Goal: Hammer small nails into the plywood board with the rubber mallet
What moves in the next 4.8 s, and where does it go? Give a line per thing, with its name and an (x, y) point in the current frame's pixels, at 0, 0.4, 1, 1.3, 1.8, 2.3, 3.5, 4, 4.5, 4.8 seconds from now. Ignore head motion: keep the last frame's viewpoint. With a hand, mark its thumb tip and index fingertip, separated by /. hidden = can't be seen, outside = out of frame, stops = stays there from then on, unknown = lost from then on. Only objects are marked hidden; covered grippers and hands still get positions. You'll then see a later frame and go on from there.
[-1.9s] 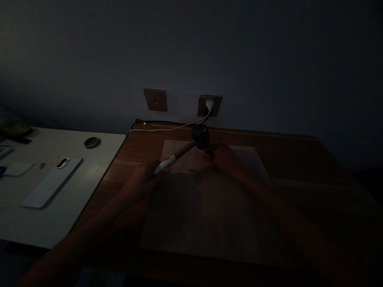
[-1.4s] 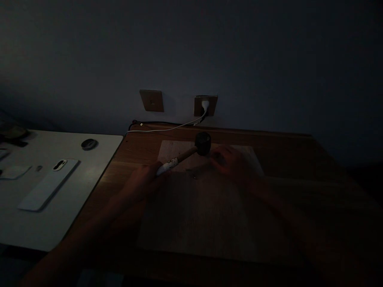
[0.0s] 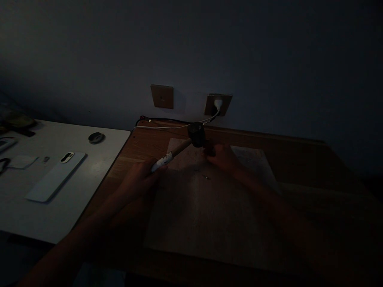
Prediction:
rubber mallet with white grip: (174, 154) (179, 159) (173, 157) (168, 156) (158, 154) (161, 155) (164, 157) (153, 157) (155, 156) (160, 160)
small nail: hidden hidden hidden hidden (198, 171) (198, 171) (193, 165) (191, 153) (192, 152) (196, 153)
left hand: (166, 167)/(157, 175) (167, 172)/(161, 177) (164, 170)/(158, 175) (160, 170)/(151, 176) (151, 169)/(143, 176) (153, 169)/(146, 176) (155, 172)/(148, 179) (146, 173)/(140, 179) (147, 173)/(141, 178) (149, 174)/(142, 181)
right hand: (204, 154)/(202, 152) (212, 154)/(212, 140) (209, 184)/(203, 189) (205, 156)/(198, 156) (199, 154)/(192, 153) (198, 154)/(192, 149) (197, 169)/(192, 173) (191, 154)/(186, 153) (189, 153)/(184, 144) (190, 155)/(189, 137)

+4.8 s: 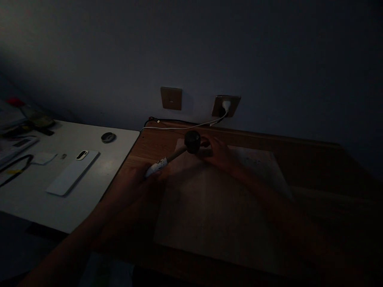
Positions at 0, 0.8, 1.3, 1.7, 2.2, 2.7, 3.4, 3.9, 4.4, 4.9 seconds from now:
rubber mallet with white grip: (168, 159) (219, 189) (219, 196) (219, 196) (219, 196) (219, 196) (219, 196) (213, 186) (233, 190) (234, 190)
plywood board: (223, 198) (223, 198) (221, 196) (257, 194) (321, 199) (287, 190) (216, 185) stops
small nail: hidden (196, 152) (196, 152) (196, 152) (196, 152) (196, 152) (196, 152) (188, 147) hidden hidden
small nail: (203, 153) (219, 155) (219, 155) (219, 155) (219, 155) (219, 155) (219, 155) hidden hidden hidden
left hand: (158, 173)/(151, 180) (190, 206)/(199, 194) (176, 201)/(178, 182) (214, 208)/(214, 185) (293, 228)/(290, 206) (239, 202)/(242, 189) (182, 161)/(180, 155) (192, 152)/(195, 144) (190, 154)/(193, 144) (189, 145)/(195, 144)
right hand: (197, 156)/(196, 138) (276, 172)/(283, 157) (278, 229)/(268, 209) (322, 227)/(318, 214) outside unknown

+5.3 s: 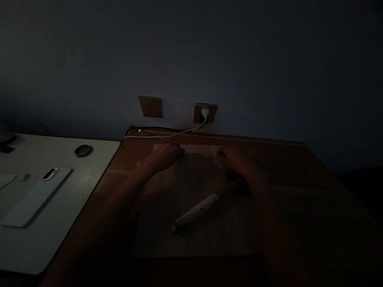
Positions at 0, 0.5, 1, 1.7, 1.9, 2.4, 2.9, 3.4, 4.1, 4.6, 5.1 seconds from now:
left hand: (177, 156)/(181, 159) (184, 154)/(183, 156) (184, 143)/(184, 147) (187, 148)/(186, 153) (190, 148)/(189, 153) (193, 156)/(194, 156) (202, 150)/(205, 155) (190, 149)/(198, 149) (190, 149)/(197, 149) (208, 157)/(203, 165) (205, 190)/(212, 186)
right hand: (221, 157)/(217, 158) (218, 153)/(212, 155) (211, 155)/(205, 155) (204, 153)/(197, 153) (211, 151)/(205, 152) (216, 158)/(211, 159) (199, 157)/(190, 155) (205, 149)/(201, 149) (207, 159)/(203, 157) (209, 143)/(206, 138) (252, 148)/(245, 142)

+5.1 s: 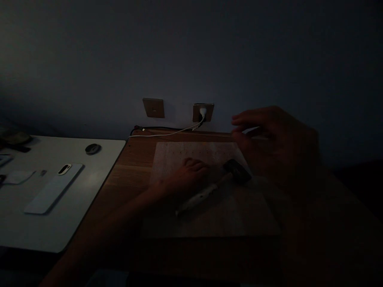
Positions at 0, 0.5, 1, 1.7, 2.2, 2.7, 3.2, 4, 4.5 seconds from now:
rubber mallet with white grip: (215, 186) (215, 186) (215, 186) (215, 186) (215, 186) (215, 186) (226, 204) (274, 209) (274, 208)
plywood board: (202, 184) (200, 184) (185, 185) (147, 184) (195, 186) (208, 192) stops
left hand: (204, 180)/(211, 177) (142, 207)/(149, 194) (126, 211)/(128, 204) (82, 199)/(82, 196) (135, 216)/(141, 202) (157, 198)/(162, 196) (202, 217)/(200, 215) (221, 170)/(226, 171) (231, 158)/(235, 156)
right hand: (237, 133)/(231, 129) (258, 206)/(258, 199) (243, 206)/(242, 200) (194, 209)/(195, 200) (251, 202)/(251, 202) (260, 210)/(258, 204) (224, 200)/(220, 201) (263, 202)/(260, 189) (262, 200)/(257, 193)

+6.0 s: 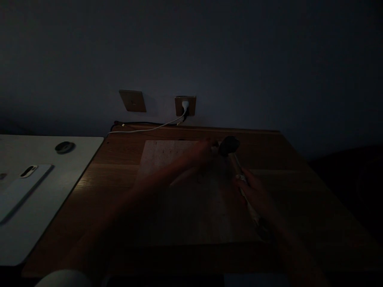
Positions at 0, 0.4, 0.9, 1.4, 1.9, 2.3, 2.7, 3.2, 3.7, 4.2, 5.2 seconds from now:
rubber mallet with white grip: (243, 181) (240, 181) (245, 182) (241, 180) (237, 179) (233, 179) (234, 181) (239, 179) (236, 180) (228, 178) (229, 179)
left hand: (212, 156)/(217, 148) (202, 175)/(203, 179) (206, 151)/(212, 148) (205, 152)/(210, 150) (204, 152)/(211, 146) (202, 154)/(207, 147) (198, 178)/(200, 178) (197, 152)/(201, 151) (196, 152)/(201, 151) (197, 154)/(203, 145) (196, 174)/(201, 176)
right hand: (232, 177)/(230, 172) (231, 177)/(229, 170) (234, 176)/(235, 175) (229, 175)/(228, 170) (225, 174)/(224, 172) (223, 175)/(222, 169) (222, 176)/(222, 174) (227, 175)/(226, 172) (224, 175)/(223, 171) (216, 174)/(216, 174) (215, 175)/(215, 172)

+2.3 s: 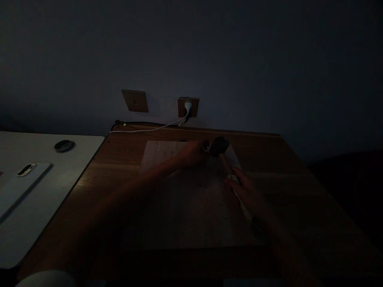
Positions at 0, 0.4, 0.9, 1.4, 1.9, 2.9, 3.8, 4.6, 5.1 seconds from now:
rubber mallet with white grip: (235, 182) (235, 183) (240, 182) (237, 182) (229, 180) (229, 181) (221, 180) stops
left hand: (204, 155)/(208, 149) (199, 180)/(202, 180) (199, 154)/(203, 152) (197, 154)/(202, 152) (199, 155)/(204, 147) (198, 176)/(202, 177) (190, 154)/(197, 149) (181, 166)/(185, 170) (183, 153)/(188, 152)
right hand: (225, 178)/(223, 172) (224, 179)/(224, 176) (229, 178)/(228, 175) (226, 178)/(225, 173) (218, 176)/(217, 176) (217, 177)/(217, 174) (210, 177)/(210, 176) stops

